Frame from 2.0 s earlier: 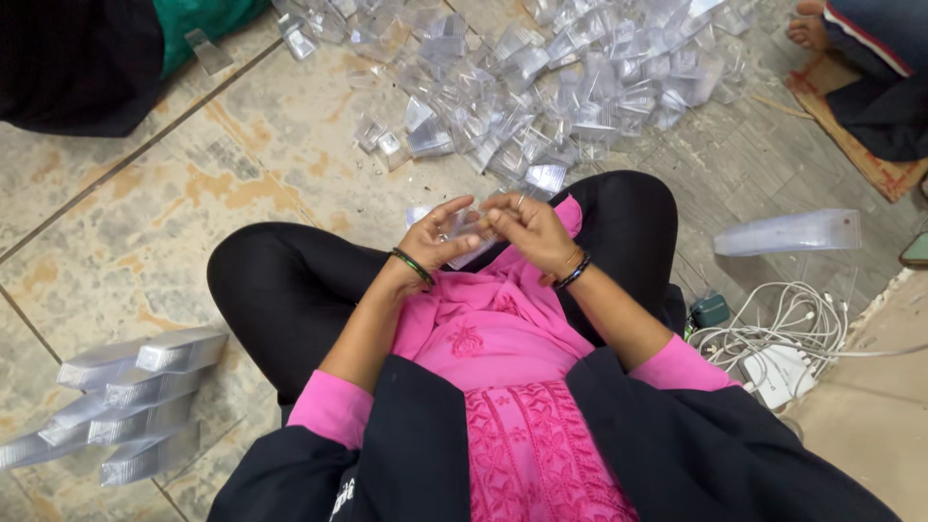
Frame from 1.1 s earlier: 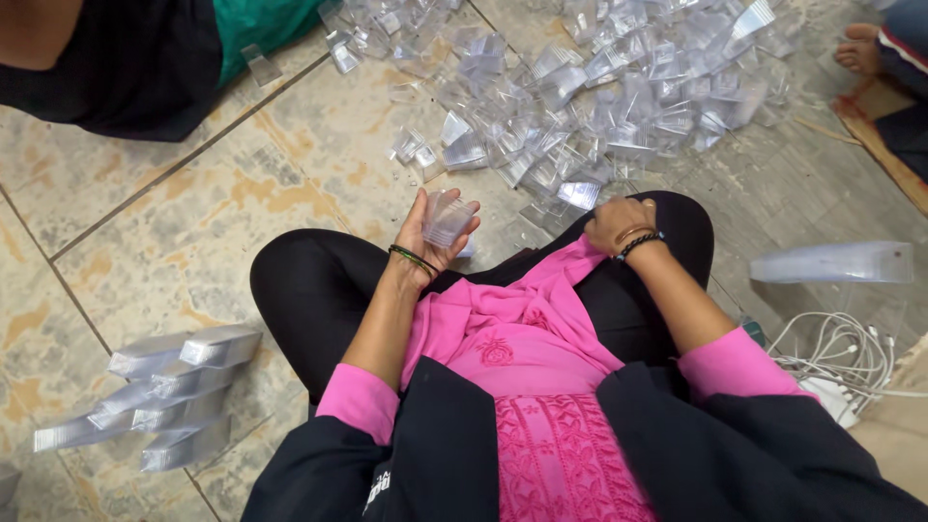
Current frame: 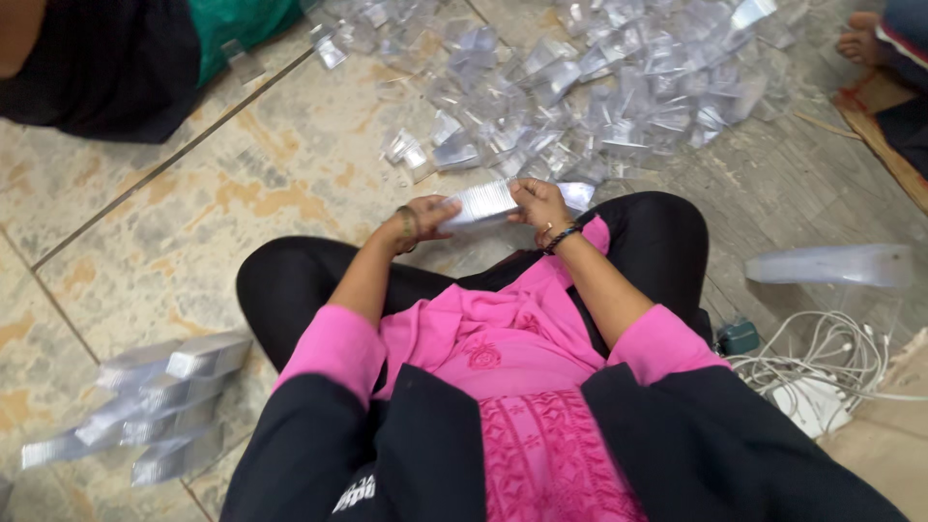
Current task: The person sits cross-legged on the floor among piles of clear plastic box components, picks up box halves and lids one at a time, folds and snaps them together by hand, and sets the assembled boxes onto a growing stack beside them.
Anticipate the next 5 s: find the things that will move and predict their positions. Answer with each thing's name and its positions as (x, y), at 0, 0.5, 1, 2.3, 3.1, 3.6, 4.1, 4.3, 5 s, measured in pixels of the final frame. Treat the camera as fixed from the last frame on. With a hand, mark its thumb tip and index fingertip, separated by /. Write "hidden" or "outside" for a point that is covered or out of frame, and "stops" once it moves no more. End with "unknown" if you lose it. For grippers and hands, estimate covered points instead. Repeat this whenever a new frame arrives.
left hand: (464, 200)/(462, 205) (424, 206)/(445, 208) (443, 229)/(441, 199) (441, 205)/(457, 216) (451, 220)/(452, 208) (458, 224)/(446, 193) (456, 225)/(448, 199) (459, 232)/(448, 193) (463, 228)/(440, 182)
right hand: (506, 179)/(499, 180) (505, 212)/(497, 192) (499, 217)/(503, 193) (498, 218)/(499, 187) (491, 218)/(497, 179) (488, 217)/(496, 171) (495, 213)/(495, 172) (497, 216)/(496, 176) (498, 195)/(493, 175)

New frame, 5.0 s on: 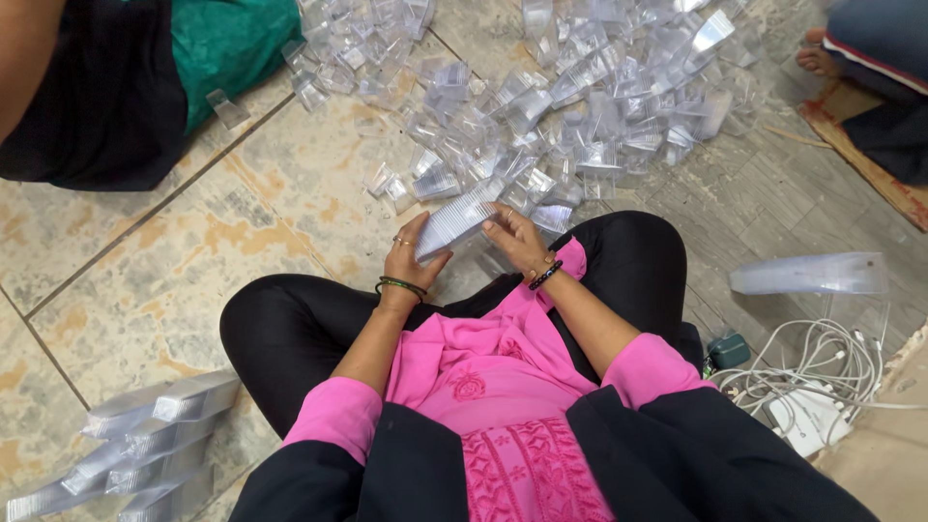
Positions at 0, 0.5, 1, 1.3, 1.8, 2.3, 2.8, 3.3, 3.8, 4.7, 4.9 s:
long stack of clear plastic boxes: (457, 220) (464, 230) (454, 270) (453, 260) (168, 307) (170, 363) stops
small nested clear box stack: (392, 188) (392, 188) (392, 188) (392, 188) (392, 188) (392, 188) (392, 188) (398, 210) (450, 265) (395, 262) (441, 272)
left hand: (450, 254)/(424, 211) (459, 262)/(435, 229) (463, 253)/(449, 217) (469, 256)/(460, 208) (223, 301)/(222, 276) (288, 259)/(263, 233) (415, 213)/(401, 186) (425, 224)/(401, 197) (471, 272)/(456, 231) (389, 229)/(398, 224) (447, 245)/(453, 239)
right hand: (482, 220)/(477, 201) (481, 218)/(472, 223) (471, 235)/(462, 239) (482, 231)/(469, 227) (469, 264)/(467, 253) (464, 299)/(457, 288) (494, 277)/(499, 264) (471, 245)/(475, 225) (437, 242)/(438, 237) (460, 264)/(465, 249) (477, 218)/(474, 217)

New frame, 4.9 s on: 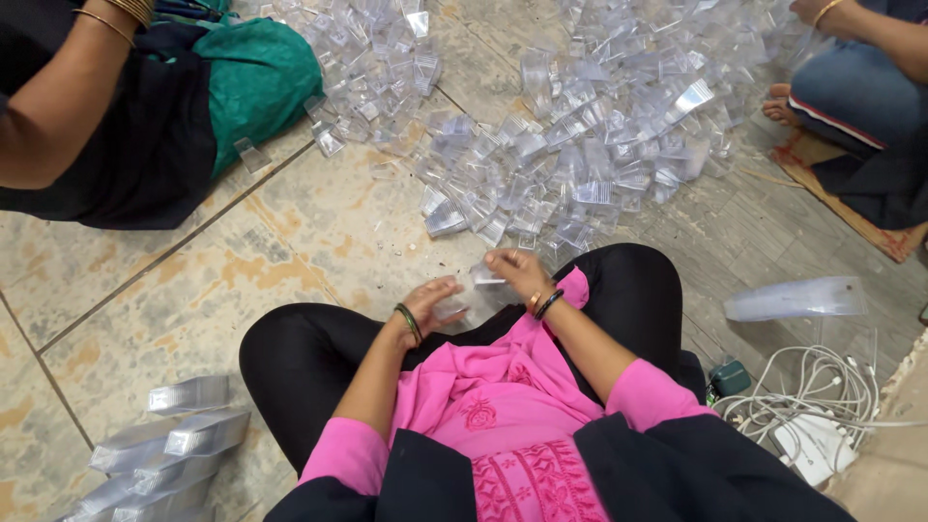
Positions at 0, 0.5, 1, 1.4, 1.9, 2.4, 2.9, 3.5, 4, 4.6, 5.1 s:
small nested clear box stack: (448, 304) (448, 276) (455, 287) (454, 276) (447, 286) stops
nested clear plastic box halves: (445, 220) (445, 220) (445, 220) (445, 220) (445, 220) (445, 220) (439, 219) (450, 265) (451, 289) (409, 271) (402, 266)
left hand: (453, 280)/(458, 274) (432, 253)/(449, 247) (441, 261)/(462, 258) (456, 279)/(462, 252) (403, 243)/(392, 237) (456, 269)/(432, 237) (427, 252)/(413, 250) (457, 264)/(459, 254) (467, 276)/(466, 254) (395, 236)/(409, 230) (385, 236)/(390, 232)
right hand: (481, 254)/(477, 253) (495, 251)/(481, 245) (464, 301)/(455, 276) (468, 296)/(465, 277) (445, 295)/(437, 281) (469, 242)/(466, 237) (438, 224)/(459, 198) (473, 282)/(460, 233) (468, 284)/(460, 283) (599, 238)/(593, 231) (831, 287)/(831, 278)

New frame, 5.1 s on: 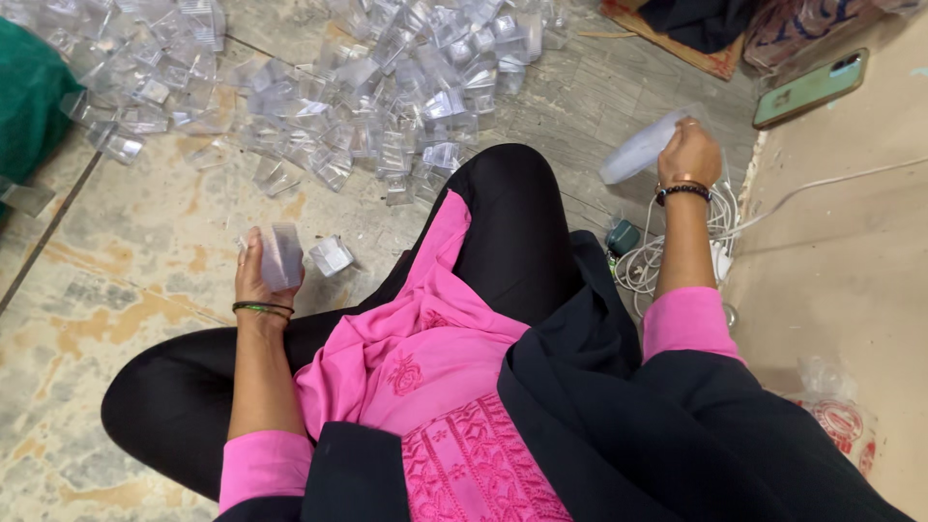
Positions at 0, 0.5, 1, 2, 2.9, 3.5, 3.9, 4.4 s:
nested clear plastic box halves: (281, 257) (334, 256) (350, 247) (348, 227) (339, 243) (352, 225) hidden hidden
bunch of clear plastic box pieces: hidden hidden hidden hidden hidden hidden (241, 244) (285, 231)
left hand: (252, 232)/(258, 225) (341, 241)/(330, 219) (372, 245)/(356, 219) (361, 247)/(337, 224) (354, 242)/(339, 214) (294, 233)/(282, 228) (230, 231)/(227, 224) (286, 222)/(275, 222)
right hand: (685, 123)/(683, 116) (452, 184)/(447, 173) (370, 245)/(369, 241) (377, 234)/(367, 217) (359, 234)/(350, 222) (373, 219)/(367, 206) (342, 216)/(339, 200) (268, 212)/(264, 213)

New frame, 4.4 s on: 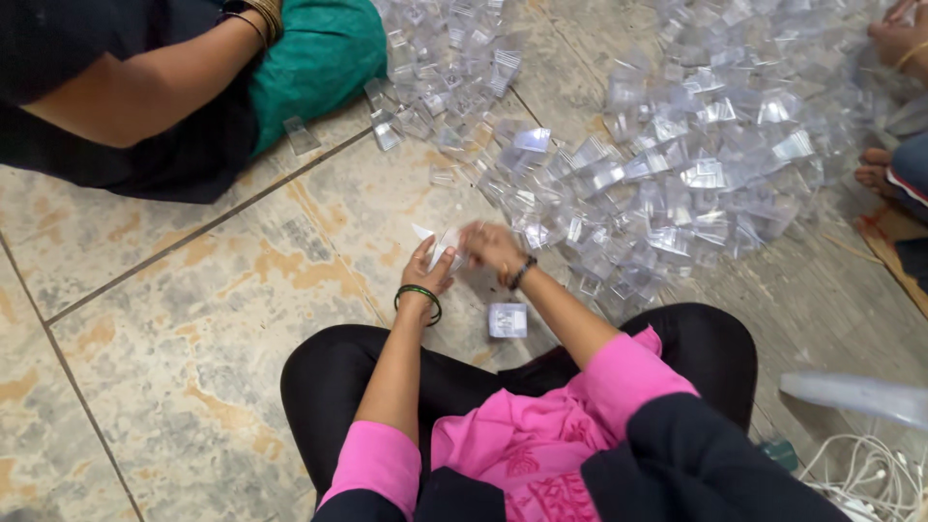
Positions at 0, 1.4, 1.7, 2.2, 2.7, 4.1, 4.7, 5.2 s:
bunch of clear plastic box pieces: (444, 249) (490, 280) (485, 279) (510, 300) (516, 305) (511, 316) stops
left hand: (452, 245)/(439, 235) (501, 283)/(502, 255) (462, 252)/(490, 248) (489, 290)/(503, 262) (487, 301)/(511, 272) (509, 349)/(508, 287) (506, 343)/(504, 286) (498, 309)/(490, 278)
right hand: (449, 233)/(442, 230) (514, 276)/(515, 266) (530, 281)/(522, 265) (524, 324)/(520, 304) (523, 328)/(526, 310) (532, 332)/(518, 313) (529, 323)/(526, 311) (532, 318)/(527, 306)

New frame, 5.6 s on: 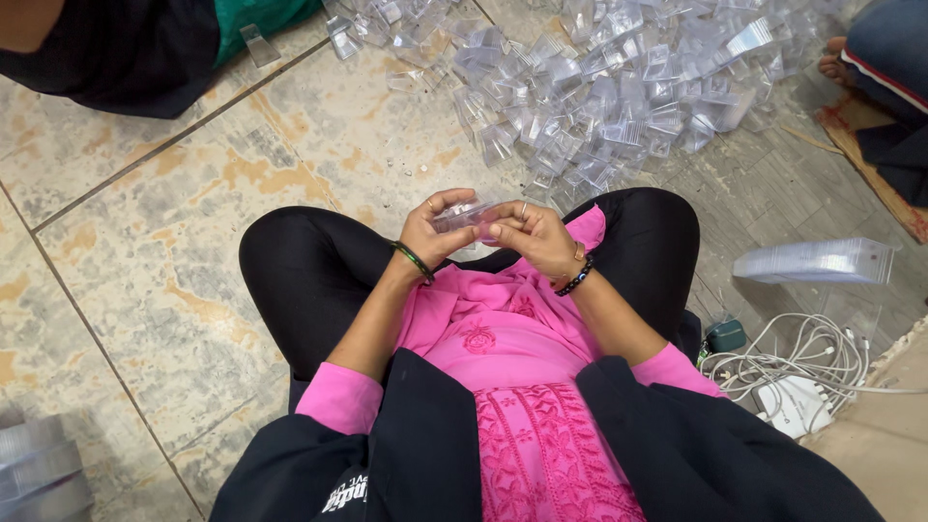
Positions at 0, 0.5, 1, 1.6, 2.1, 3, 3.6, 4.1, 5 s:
bunch of clear plastic box pieces: (463, 219) (463, 219) (463, 206) (467, 223) (468, 224) (467, 251) (500, 254) (398, 189) (450, 187)
left hand: (477, 233)/(471, 196) (473, 237)/(469, 196) (461, 207)/(453, 186) (478, 231)/(477, 210) (475, 226)/(473, 211) (465, 233)/(482, 225) (506, 257)/(508, 218) (404, 162)/(400, 148) (431, 166)/(456, 159)
right hand: (495, 229)/(485, 218) (503, 226)/(497, 215) (506, 212)/(504, 205) (505, 224)/(495, 216) (503, 223)/(499, 218) (876, 260)/(870, 278) (595, 236)/(596, 215) (478, 134)/(481, 122) (457, 209)/(455, 189)

